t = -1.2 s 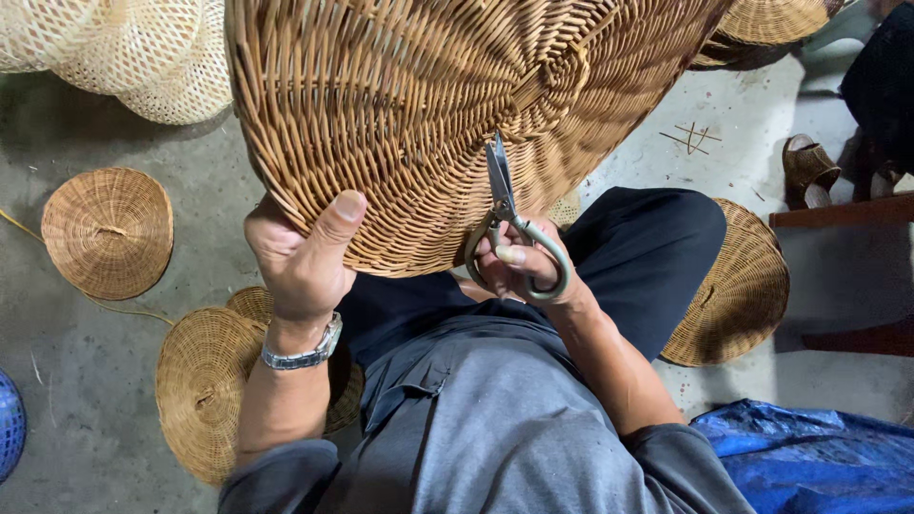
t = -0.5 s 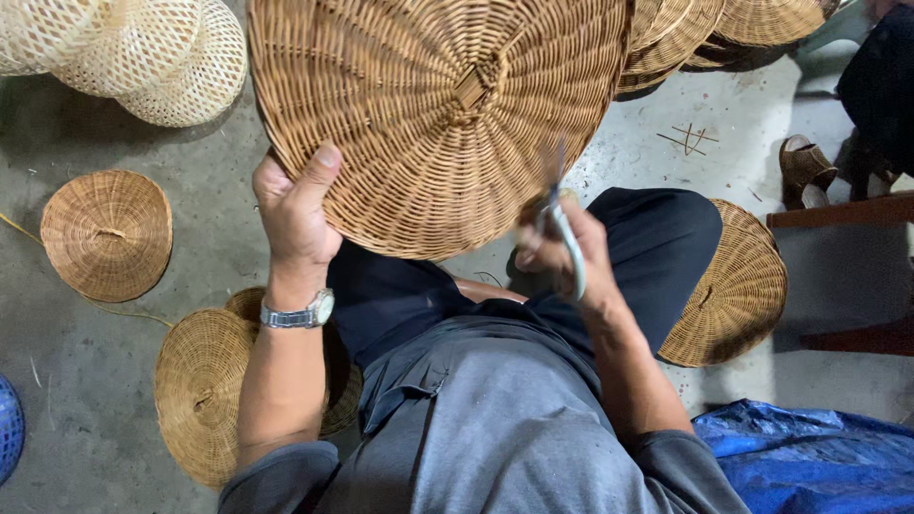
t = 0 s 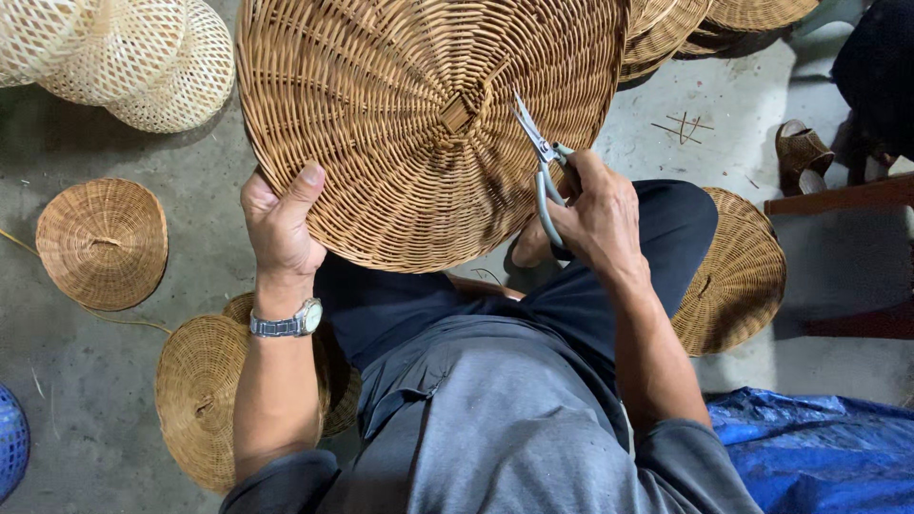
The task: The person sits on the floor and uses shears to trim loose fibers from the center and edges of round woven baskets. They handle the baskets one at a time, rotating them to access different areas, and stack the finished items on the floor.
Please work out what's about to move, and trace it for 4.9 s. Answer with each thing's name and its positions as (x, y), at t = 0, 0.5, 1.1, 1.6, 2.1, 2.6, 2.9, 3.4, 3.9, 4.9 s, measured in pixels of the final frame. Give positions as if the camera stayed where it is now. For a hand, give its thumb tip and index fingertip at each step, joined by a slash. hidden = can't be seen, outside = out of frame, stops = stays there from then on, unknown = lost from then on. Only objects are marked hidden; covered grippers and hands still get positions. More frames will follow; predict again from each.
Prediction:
round woven wicker lid: (451, 113) (458, 124) (456, 126) (454, 118) (446, 118) (440, 117) (443, 108) (447, 114) (454, 85) (447, 92)
gray-handled metal shears: (547, 154) (546, 145) (548, 147) (553, 138) (552, 133) (550, 134) (548, 129) (556, 128) (548, 98) (664, 93)
left hand: (313, 171)/(313, 148) (309, 174)/(311, 147) (300, 170)/(303, 148) (301, 173)/(301, 143) (280, 151)/(285, 129) (272, 147)/(275, 114) (289, 153)/(292, 126) (291, 156)/(291, 125) (337, 170)/(339, 148) (310, 140)/(314, 114)
right hand: (540, 185)/(572, 183) (542, 181)/(566, 157) (551, 180)/(574, 148) (555, 177)/(576, 144) (556, 153)/(588, 136) (557, 171)/(573, 136) (549, 169)/(576, 141) (556, 165)/(575, 131) (538, 141)/(583, 133) (634, 113)/(636, 120)

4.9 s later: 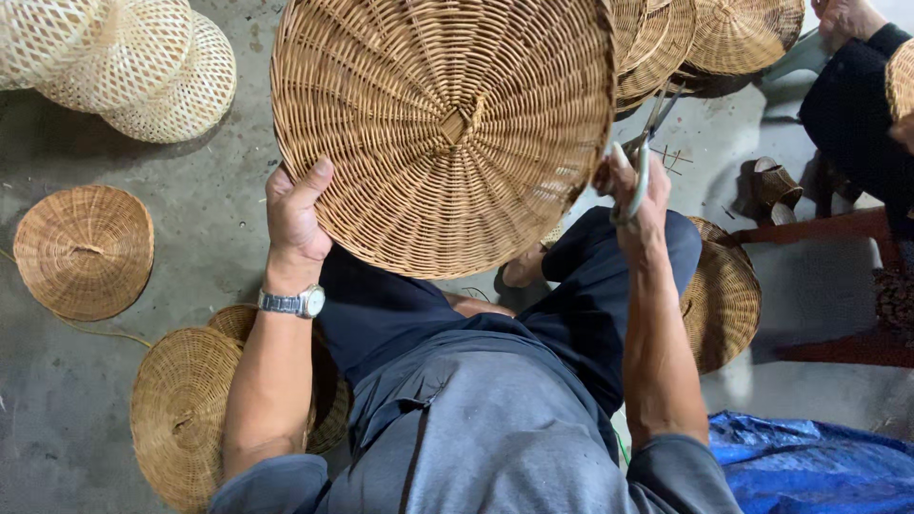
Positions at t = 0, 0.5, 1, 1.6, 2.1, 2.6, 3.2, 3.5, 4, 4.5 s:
round woven wicker lid: (451, 126) (460, 119) (459, 107) (469, 101) (462, 99) (464, 91) (473, 99) (475, 98) (480, 100) (492, 72)
gray-handled metal shears: (644, 138) (633, 140) (627, 141) (635, 148) (632, 146) (633, 151) (633, 144) (629, 144) (640, 145) (679, 129)
left hand: (322, 161)/(327, 139) (307, 150)/(328, 123) (313, 150)/(333, 124) (531, 258)/(509, 208) (468, 175)/(450, 133) (450, 166)/(456, 128) (461, 182)/(458, 155) (477, 191)/(472, 160) (469, 178)/(473, 157) (343, 159)/(365, 136)
right hand: (617, 155)/(619, 161) (598, 165)/(588, 147) (598, 159)/(580, 144) (599, 159)/(586, 142) (592, 160)/(585, 138) (580, 167)/(582, 135) (591, 156)/(595, 138) (590, 158)/(597, 149) (601, 157)/(602, 148) (640, 144)/(621, 126)

